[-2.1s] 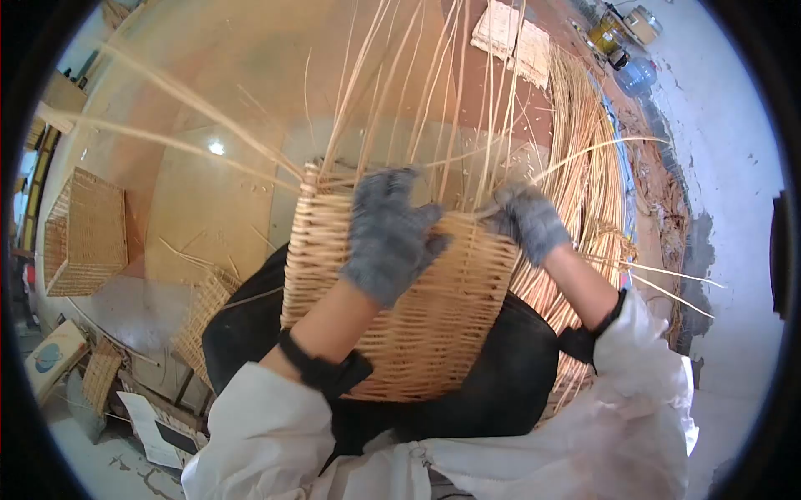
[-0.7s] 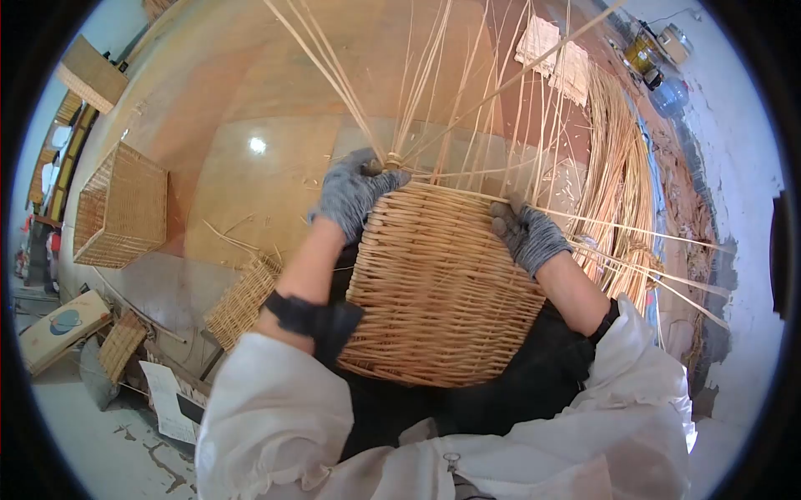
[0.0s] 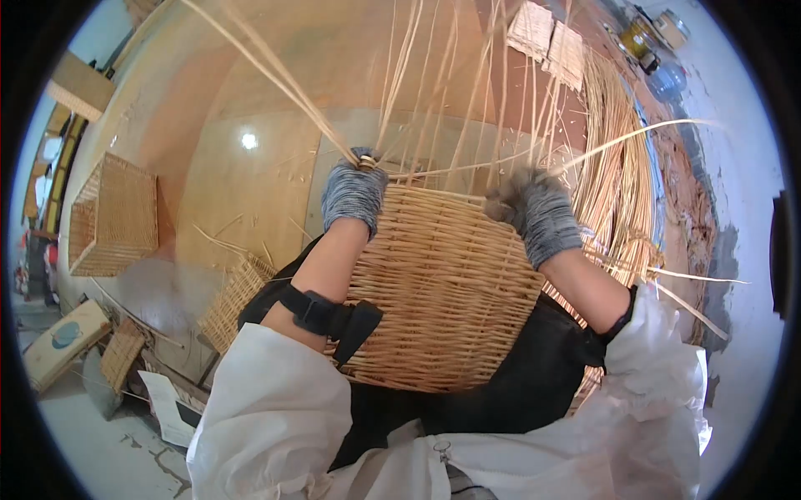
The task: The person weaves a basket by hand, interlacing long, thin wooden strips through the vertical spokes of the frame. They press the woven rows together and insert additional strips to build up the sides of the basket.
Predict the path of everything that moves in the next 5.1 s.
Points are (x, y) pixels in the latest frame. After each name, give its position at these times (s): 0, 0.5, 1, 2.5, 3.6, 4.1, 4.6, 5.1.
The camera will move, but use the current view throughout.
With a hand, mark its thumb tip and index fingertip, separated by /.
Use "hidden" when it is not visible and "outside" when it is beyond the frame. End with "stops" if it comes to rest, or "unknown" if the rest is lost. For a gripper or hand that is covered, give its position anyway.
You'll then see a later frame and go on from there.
partly woven wicker basket: (436, 287) (452, 292) (454, 295) (428, 284) (430, 287) (436, 293) stops
long thin wicker strip: (588, 152) (514, 208) (616, 173) hidden hidden hidden hidden hidden
long thin wicker strip: hidden hidden hidden (484, 73) (468, 164) (573, 220) (466, 137) (593, 136)
left hand: (382, 172)/(372, 163) (467, 198)/(443, 195) (491, 185)/(441, 181) (376, 210)/(355, 173) (381, 208)/(362, 182) (425, 170)/(418, 138) (428, 176)/(410, 179) (423, 190)/(406, 171)
right hand: (503, 184)/(499, 185) (527, 187)/(526, 176) (565, 182)/(561, 179) (410, 161)/(416, 154) (497, 143)/(483, 147) (505, 188)/(497, 190) (468, 104)/(478, 82) (541, 158)/(540, 160)

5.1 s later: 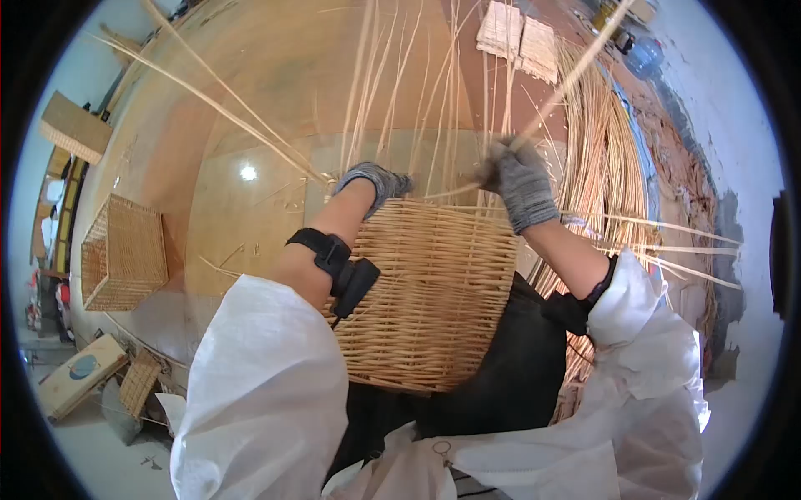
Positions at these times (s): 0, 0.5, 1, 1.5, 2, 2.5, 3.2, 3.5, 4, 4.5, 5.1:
partly woven wicker basket: (423, 294) (426, 291) (407, 286) (394, 298) (402, 284) (410, 281) (400, 279) (384, 281) (382, 279) (400, 265) (415, 275)
long thin wicker strip: (538, 120) (521, 143) (553, 220) hidden hidden hidden hidden hidden hidden hidden hidden
long thin wicker strip: hidden hidden hidden (256, 123) (409, 65) (452, 135) hidden hidden hidden hidden hidden
long thin wicker strip: hidden hidden hidden hidden hidden hidden (286, 110) (325, 112) (389, 65) (438, 124) (438, 93)
left hand: (394, 200)/(379, 185) (462, 201)/(435, 204) (443, 199)/(419, 159) (336, 206)/(325, 188) (373, 209)/(352, 180) (440, 218)/(413, 184) (345, 199)/(325, 176) (348, 201)/(335, 186) (347, 204)/(332, 185) (353, 187)/(350, 170) (419, 202)/(394, 171)
right hand: (490, 151)/(491, 153) (511, 147)/(514, 137) (578, 203)/(573, 205) (266, 208)/(276, 194) (382, 114)/(389, 103) (442, 143)/(456, 102) (393, 171)/(392, 163) (331, 180)/(344, 180) (360, 179)/(350, 184) (360, 102)/(353, 111) (424, 125)/(443, 110)

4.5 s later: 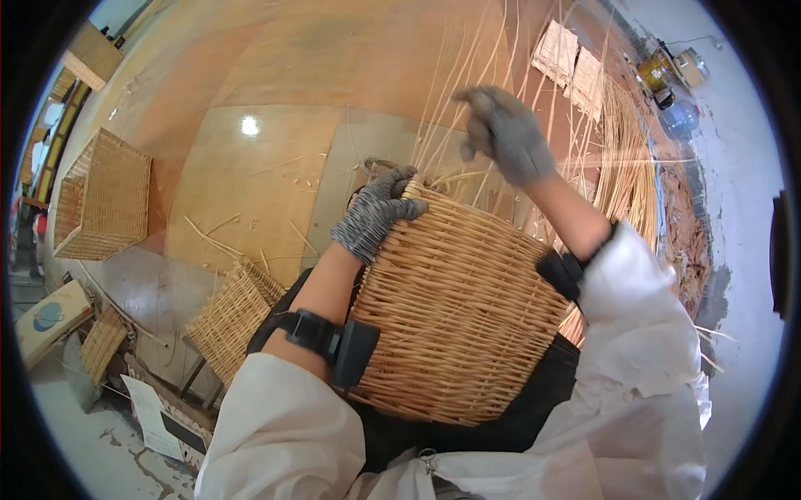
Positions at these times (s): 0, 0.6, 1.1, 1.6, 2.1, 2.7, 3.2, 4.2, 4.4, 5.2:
partly woven wicker basket: (461, 306) (469, 317) (476, 318) (475, 389) (450, 368) (451, 374) (466, 371) (456, 363) (445, 358) (438, 355)
long thin wicker strip: (551, 164) (532, 116) (598, 271) hidden hidden hidden hidden hidden hidden hidden
long thin wicker strip: hidden hidden hidden (622, 382) (586, 224) (601, 352) (574, 165) hidden hidden hidden
long thin wicker strip: hidden hidden hidden (682, 321) (682, 321) (682, 321) (682, 321) (666, 244) (579, 201) (628, 190)
left hand: (428, 202)/(418, 174) (494, 238)/(471, 192) (524, 256)/(529, 212) (474, 363)/(456, 324) (482, 315)/(454, 259) (476, 312)/(453, 266) (494, 279)/(459, 261) (475, 297)/(448, 254) (478, 304)/(448, 257) (492, 302)/(470, 256)
right hand: (477, 104)/(456, 109) (510, 146)/(530, 136) (582, 245)/(577, 227) (536, 318)/(539, 293) (513, 263)/(511, 266) (509, 331)/(504, 313) (554, 194)/(564, 175) (521, 262)/(522, 257) (503, 261)/(508, 269) (544, 259)/(535, 259)

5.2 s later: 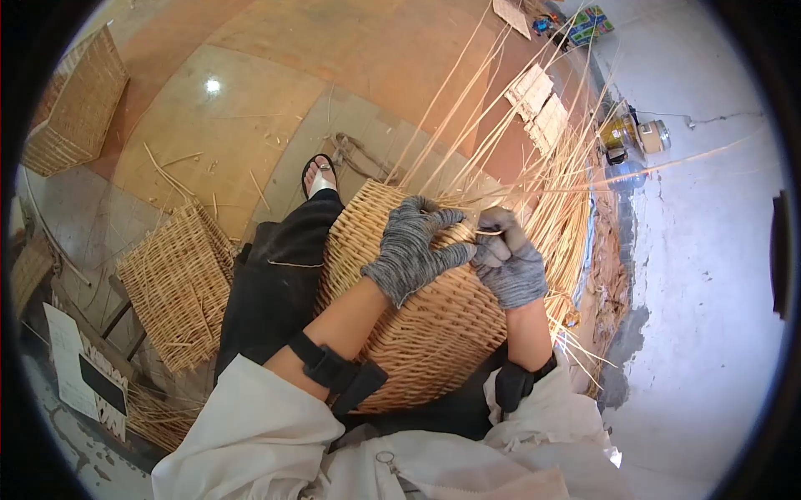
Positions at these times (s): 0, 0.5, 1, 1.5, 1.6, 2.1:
partly woven wicker basket: (411, 302) (420, 305) (446, 310) (440, 309) (440, 309) (435, 301)
long thin wicker strip: (588, 185) (589, 207) (521, 218) (602, 242) stops
left hand: (469, 256)/(451, 218) (453, 243)/(441, 214) (465, 234)/(457, 200) (499, 283)/(498, 237) (495, 276)/(496, 233) (538, 315)/(545, 282)
right hand: (520, 223)/(511, 224) (416, 190)/(406, 181) (559, 203)/(538, 193) (530, 199)/(544, 182) (543, 202)/(553, 193) (526, 256)/(546, 236)

